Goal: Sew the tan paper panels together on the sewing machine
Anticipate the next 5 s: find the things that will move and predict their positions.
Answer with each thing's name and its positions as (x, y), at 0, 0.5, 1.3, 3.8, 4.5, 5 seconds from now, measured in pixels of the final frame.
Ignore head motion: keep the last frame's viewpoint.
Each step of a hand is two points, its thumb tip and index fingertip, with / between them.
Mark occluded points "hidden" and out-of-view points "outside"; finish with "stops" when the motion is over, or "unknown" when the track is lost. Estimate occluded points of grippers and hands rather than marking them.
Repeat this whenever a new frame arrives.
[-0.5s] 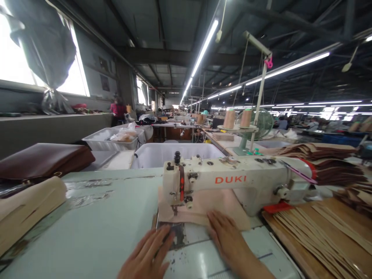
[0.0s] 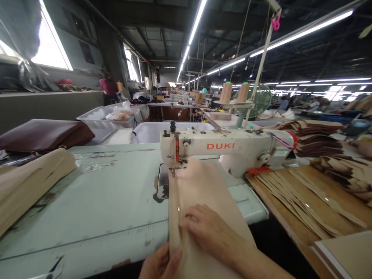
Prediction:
tan panel with zipper: (206, 213) (209, 218) (207, 215) (200, 189) (199, 188) (197, 188)
right hand: (190, 228)/(183, 228) (186, 245)/(184, 215) (191, 235)/(192, 251) unknown

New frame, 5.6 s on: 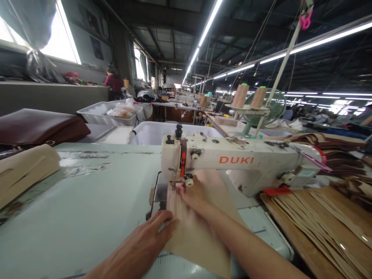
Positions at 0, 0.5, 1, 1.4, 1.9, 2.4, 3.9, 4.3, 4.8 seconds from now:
tan panel with zipper: (203, 213) (201, 197) (198, 188) (198, 184) (198, 186) (195, 198) (212, 214) (210, 214) (209, 216)
left hand: (159, 234)/(182, 228) (168, 227)/(185, 214) (169, 221)/(181, 200) (170, 219)/(178, 194) (173, 219)/(179, 194) stops
right hand: (180, 186)/(181, 184) (184, 211)/(175, 207) (183, 200)/(176, 195) (183, 196)/(177, 188) (184, 197)/(177, 192) (184, 184)/(188, 181) (181, 205)/(176, 190) stops

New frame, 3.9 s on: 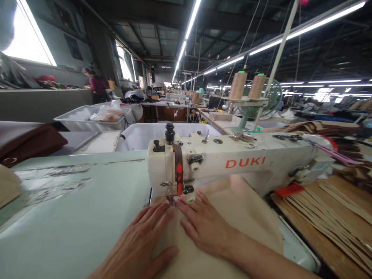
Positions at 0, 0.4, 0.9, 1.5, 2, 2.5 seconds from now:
tan panel with zipper: (221, 229) (219, 229) (217, 232) (217, 242) outside outside
left hand: (172, 245)/(177, 211) (173, 243)/(177, 209) (174, 243)/(178, 210) (173, 245)/(178, 212) outside outside/(108, 242)
right hand: (183, 222)/(175, 203) (182, 221)/(174, 203) (182, 221)/(175, 202) (182, 222)/(177, 201) outside/(198, 262) (137, 265)/(135, 254)

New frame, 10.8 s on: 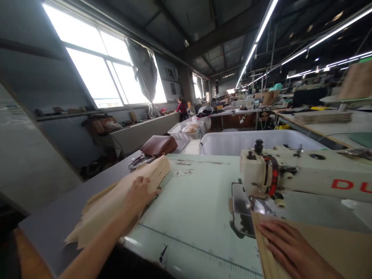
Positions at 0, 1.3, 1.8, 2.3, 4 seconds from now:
tan panel with zipper: (320, 252) outside outside outside outside
tan panel with narrow slot: hidden (226, 236) (235, 237) (233, 256) (229, 226)
right hand: (272, 249)/(259, 230) (273, 257)/(262, 230) (280, 259)/(263, 243) (279, 257)/(263, 239) (269, 222)/(260, 213)

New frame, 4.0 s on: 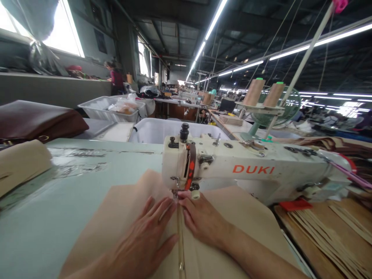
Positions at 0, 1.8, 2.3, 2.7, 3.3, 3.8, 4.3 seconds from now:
tan panel with zipper: (235, 232) outside (252, 274) (244, 268) (244, 278) (248, 278) (256, 272)
tan panel with narrow slot: (137, 236) outside outside outside outside outside outside
left hand: (173, 233)/(180, 204) outside outside outside outside outside outside

